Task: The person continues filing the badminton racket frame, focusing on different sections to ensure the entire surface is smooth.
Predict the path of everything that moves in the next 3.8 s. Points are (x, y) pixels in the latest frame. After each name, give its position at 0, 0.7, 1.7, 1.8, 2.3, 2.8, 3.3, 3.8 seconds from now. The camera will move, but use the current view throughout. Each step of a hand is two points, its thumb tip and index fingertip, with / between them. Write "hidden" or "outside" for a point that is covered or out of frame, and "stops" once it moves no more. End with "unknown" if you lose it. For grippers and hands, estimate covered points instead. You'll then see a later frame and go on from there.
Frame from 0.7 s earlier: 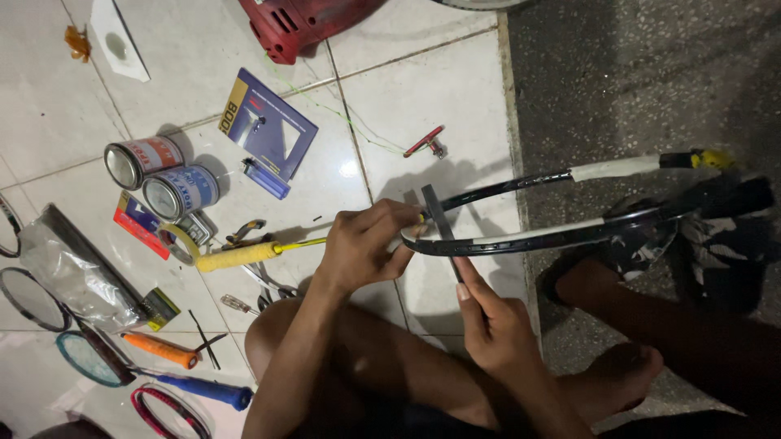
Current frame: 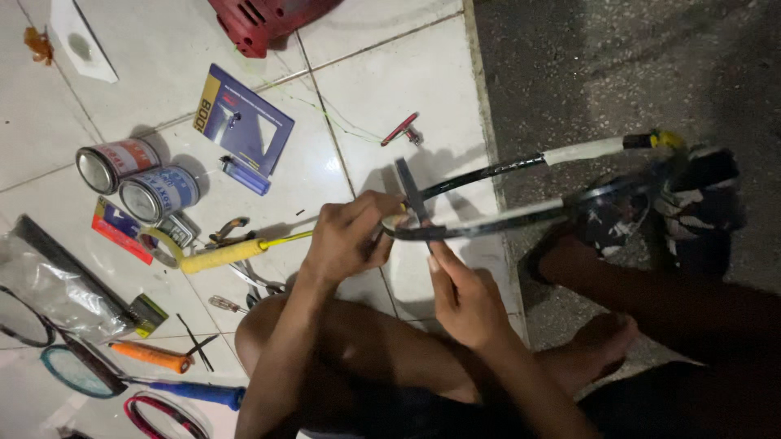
black and white badminton racket with yellow grip: (402, 211) (399, 217) (398, 220) (401, 224) (404, 221) (403, 248) (412, 253) (408, 242)
flat gray metal file: (416, 201) (423, 211) (417, 208) (398, 176) (435, 208) (436, 200) (436, 219) (442, 234)
left hand: (401, 219)/(402, 215) (398, 222)/(410, 214) (395, 225)/(411, 211) (402, 231)/(414, 223) (406, 226)/(412, 222) (403, 245)/(413, 242) (414, 259)/(414, 248) (410, 252)/(408, 238)
right hand: (435, 264)/(427, 229) (451, 273)/(436, 237) (443, 263)/(422, 226) (429, 239)/(414, 202) (463, 268)/(446, 233) (475, 258)/(461, 225) (471, 266)/(467, 226) (474, 274)/(485, 282)

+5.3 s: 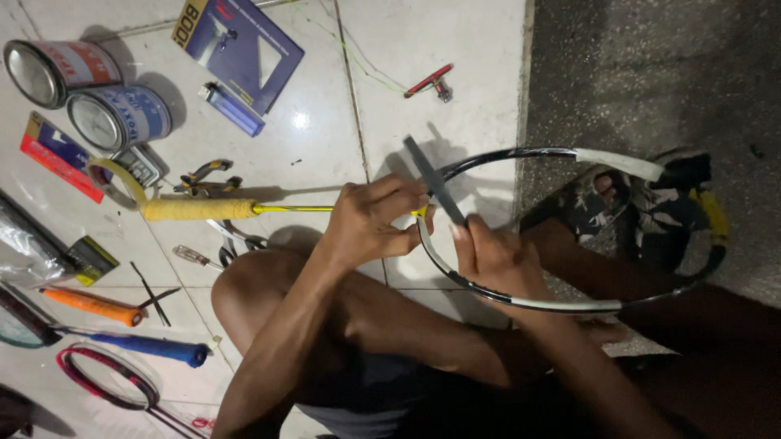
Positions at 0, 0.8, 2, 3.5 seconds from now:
flat gray metal file: (434, 182) (436, 182) (425, 151) (428, 175)
left hand: (430, 220)/(419, 214) (430, 207)/(426, 197) (432, 224)/(427, 210) (434, 199)/(426, 192)
right hand: (460, 240)/(469, 217) (449, 232)/(460, 233) (445, 207)/(462, 198) (440, 226)/(444, 232)

